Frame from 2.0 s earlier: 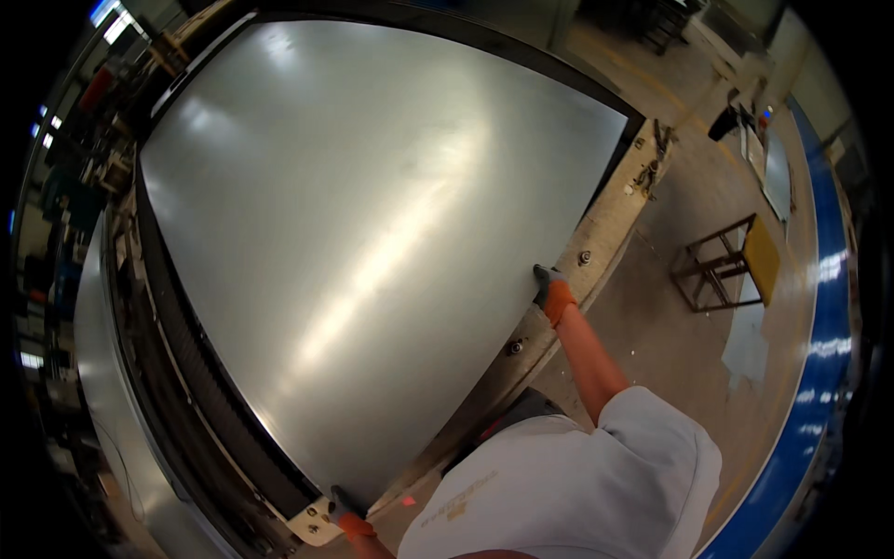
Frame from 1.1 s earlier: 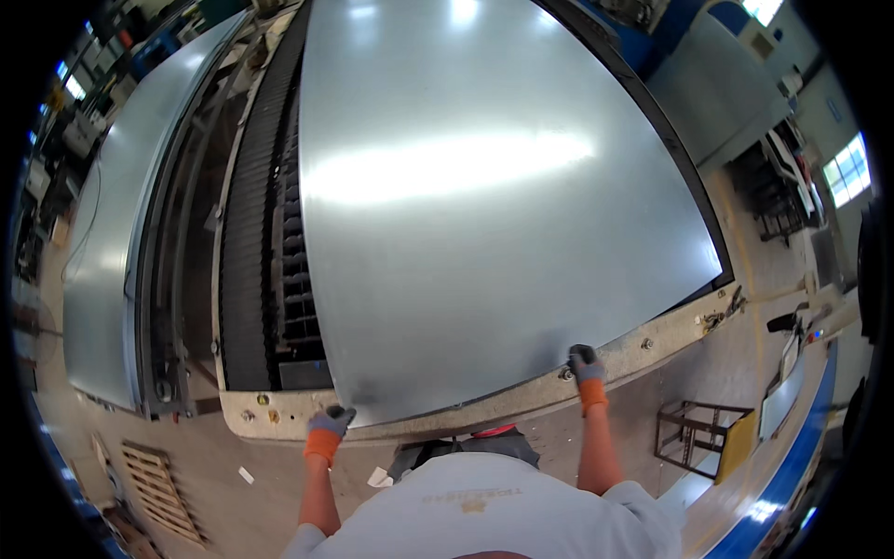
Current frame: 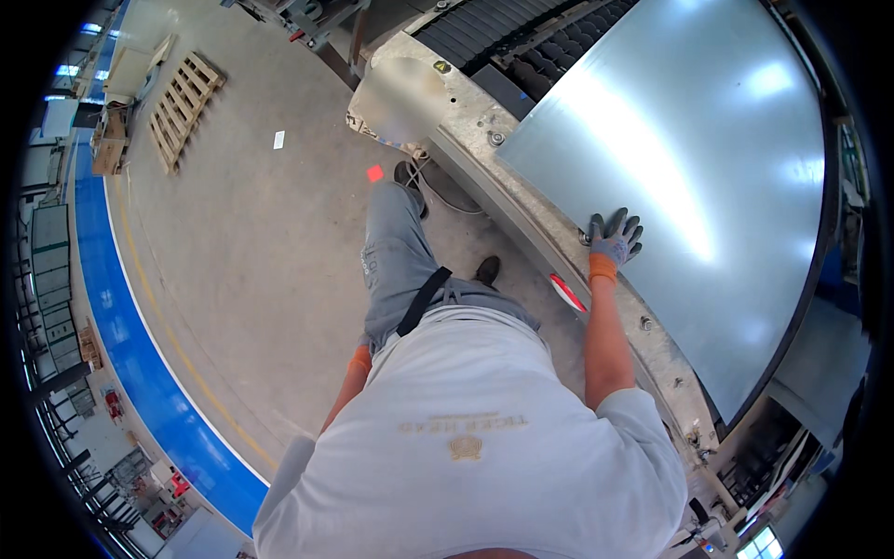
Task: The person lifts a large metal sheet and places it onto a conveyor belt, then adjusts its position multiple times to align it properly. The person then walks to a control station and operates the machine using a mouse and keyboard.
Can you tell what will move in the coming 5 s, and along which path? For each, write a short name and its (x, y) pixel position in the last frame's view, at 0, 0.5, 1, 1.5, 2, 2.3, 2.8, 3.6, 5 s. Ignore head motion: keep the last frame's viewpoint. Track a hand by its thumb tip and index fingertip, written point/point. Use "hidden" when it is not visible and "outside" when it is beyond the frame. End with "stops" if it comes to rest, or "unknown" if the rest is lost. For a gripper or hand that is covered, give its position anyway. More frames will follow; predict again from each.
large galvanized metal sheet: (684, 154) (677, 167) (677, 162) (725, 170) stops
left hand: (376, 325)/(378, 330) (335, 278)/(329, 281) (310, 202)/(314, 202) (287, 224)/(289, 233) (256, 82)/(260, 83) outside outside outside outside
right hand: (596, 218)/(627, 208) (602, 225)/(629, 219) (594, 209)/(619, 213) (574, 208)/(601, 218) (503, 82)/(534, 98) (512, 81)/(539, 104) (567, 33)/(587, 43) outside outside

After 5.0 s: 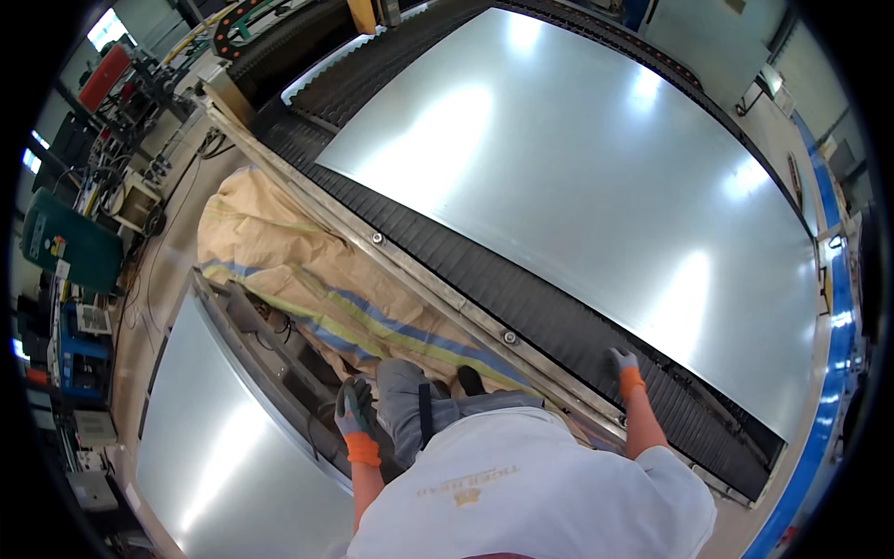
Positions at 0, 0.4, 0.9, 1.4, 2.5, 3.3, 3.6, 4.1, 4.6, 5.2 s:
large galvanized metal sheet: (587, 189) (528, 148) (500, 126) (511, 120) (473, 85) (455, 67) (434, 61) (406, 68) (456, 78) (493, 100)
left hand: (348, 388)/(352, 381) (308, 248)/(319, 247) (327, 170)/(326, 172) (338, 143)/(335, 142) (348, 117)/(350, 123) (347, 92)/(346, 100) (348, 83)/(348, 89) (340, 86)/(347, 72) (344, 108)/(349, 93) (348, 127)/(348, 112)
right hand: (609, 347)/(606, 348) (535, 265)/(524, 271) (526, 274)/(522, 282) (479, 254)/(480, 259) (463, 225)/(466, 228) (406, 177)/(411, 182) (428, 159)/(434, 162) (361, 129)/(372, 132) (377, 121)/(400, 123) (433, 148)/(456, 151)

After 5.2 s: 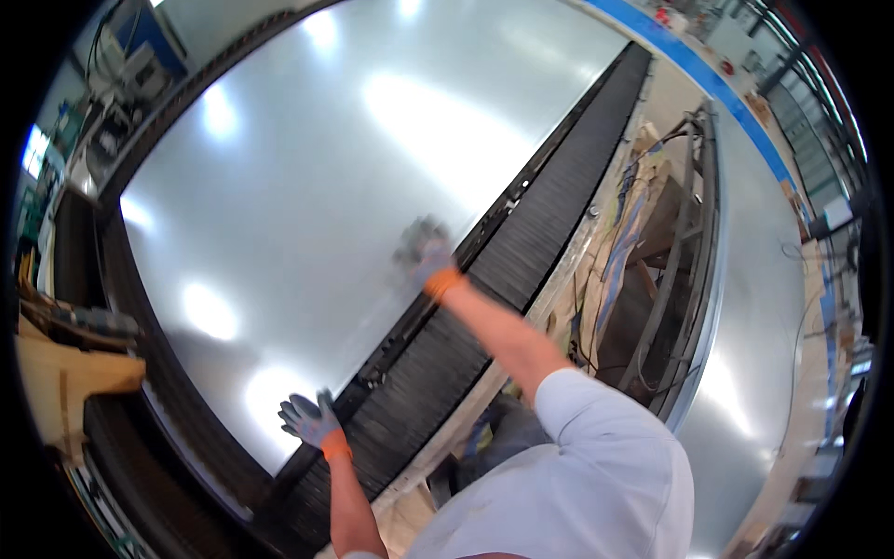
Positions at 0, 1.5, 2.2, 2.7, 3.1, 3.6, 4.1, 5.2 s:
large galvanized metal sheet: (335, 175) (350, 114) (350, 114) (350, 114) (350, 114) (350, 114) (556, 21) (580, 8)
left hand: (320, 397)/(291, 397) (411, 263)/(378, 254) (523, 159)/(514, 163) (600, 106)/(586, 93) (605, 75)/(588, 67) (603, 79)/(590, 69) (596, 67)/(589, 73) (611, 53)/(612, 53)
right hand: (399, 260)/(407, 232) (712, 300)/(725, 297) (738, 248)/(746, 249) (738, 235)/(745, 237) (736, 182)/(736, 181) (695, 104)/(692, 105) (642, 48)/(639, 51) (622, 40)/(619, 43)

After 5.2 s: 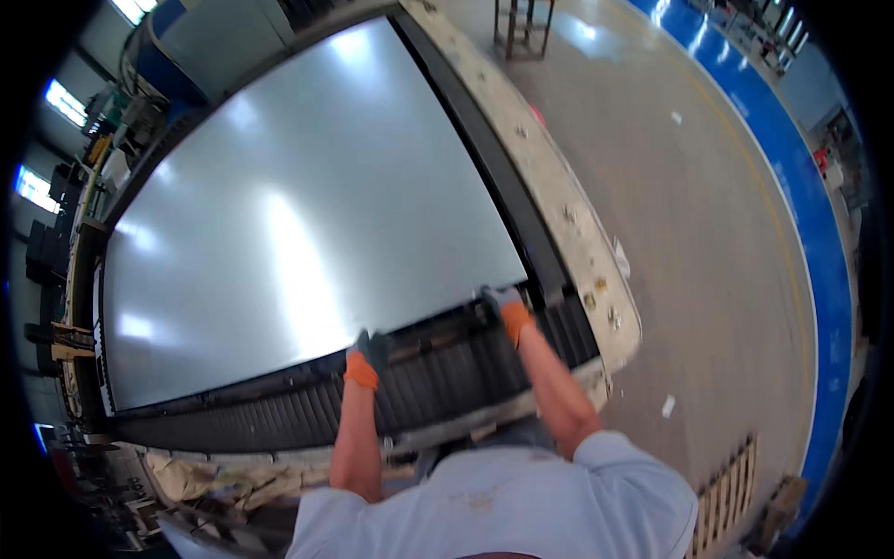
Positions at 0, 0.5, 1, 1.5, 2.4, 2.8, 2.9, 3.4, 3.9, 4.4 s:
large galvanized metal sheet: (286, 224) (312, 245) (325, 230) (361, 204) (353, 202) (341, 175) (343, 164) (336, 156) (289, 140) (277, 149)
left hand: (362, 329)/(377, 327) (419, 333)/(413, 321) (511, 289)/(483, 270) (510, 274)/(487, 258) (510, 276)/(491, 264) (512, 279)/(490, 268) (512, 277)/(489, 267) (506, 252)/(490, 273) (475, 220)/(471, 220) (473, 223)/(464, 226)
right hand: (481, 286)/(485, 284) (601, 371)/(598, 369) (643, 390)/(641, 398) (701, 381)/(692, 385) (701, 276)/(699, 283) (657, 168)/(654, 174) (644, 167)/(644, 174) (533, 83)/(531, 93) (423, 77)/(428, 92) (413, 80)/(413, 88)

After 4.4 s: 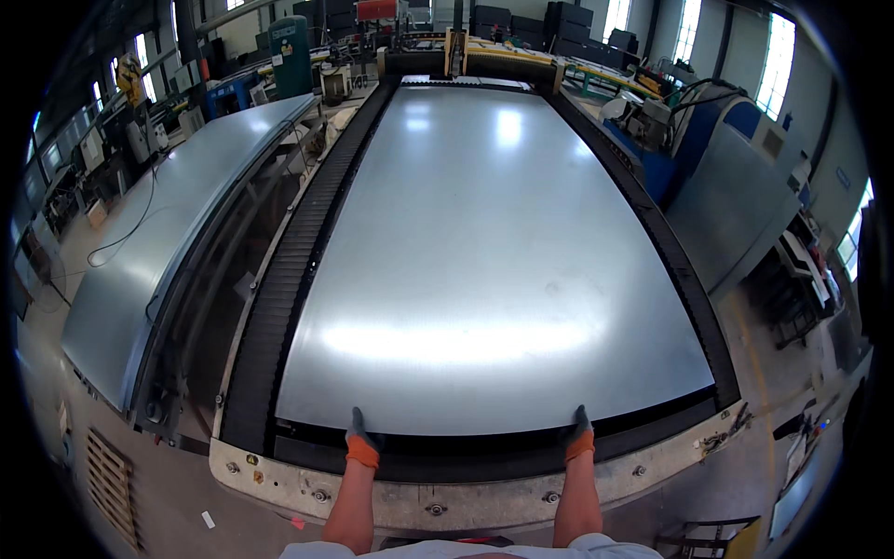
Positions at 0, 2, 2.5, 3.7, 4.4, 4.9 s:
large galvanized metal sheet: (482, 238) (473, 307) (501, 306) (506, 335) (498, 319) (521, 289)
left hand: (353, 407)/(363, 403) (339, 417)/(328, 401) (421, 427)/(407, 395) (418, 423)/(412, 394) (447, 426)/(431, 393) (476, 412)/(464, 416)
right hand: (582, 404)/(575, 403) (549, 392)/(558, 374) (534, 376)/(551, 357) (540, 377)/(551, 365) (588, 384)/(586, 375) (653, 385)/(642, 387)

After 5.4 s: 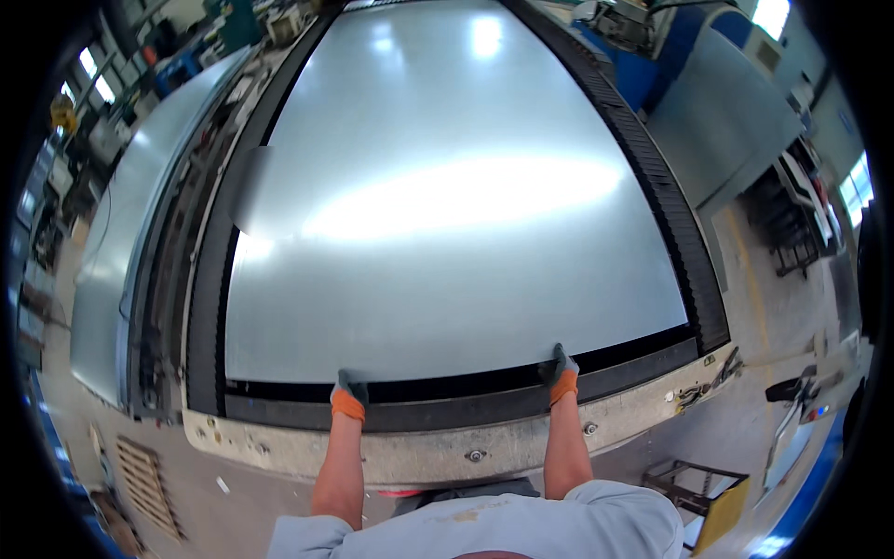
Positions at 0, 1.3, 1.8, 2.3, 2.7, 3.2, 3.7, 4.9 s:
large galvanized metal sheet: (440, 175) (467, 195) (482, 200) (490, 188) (483, 184) (464, 170) (488, 171) (488, 171)
right hand: (560, 341)/(554, 346) (546, 292)/(567, 275) (560, 304)/(575, 283) unknown

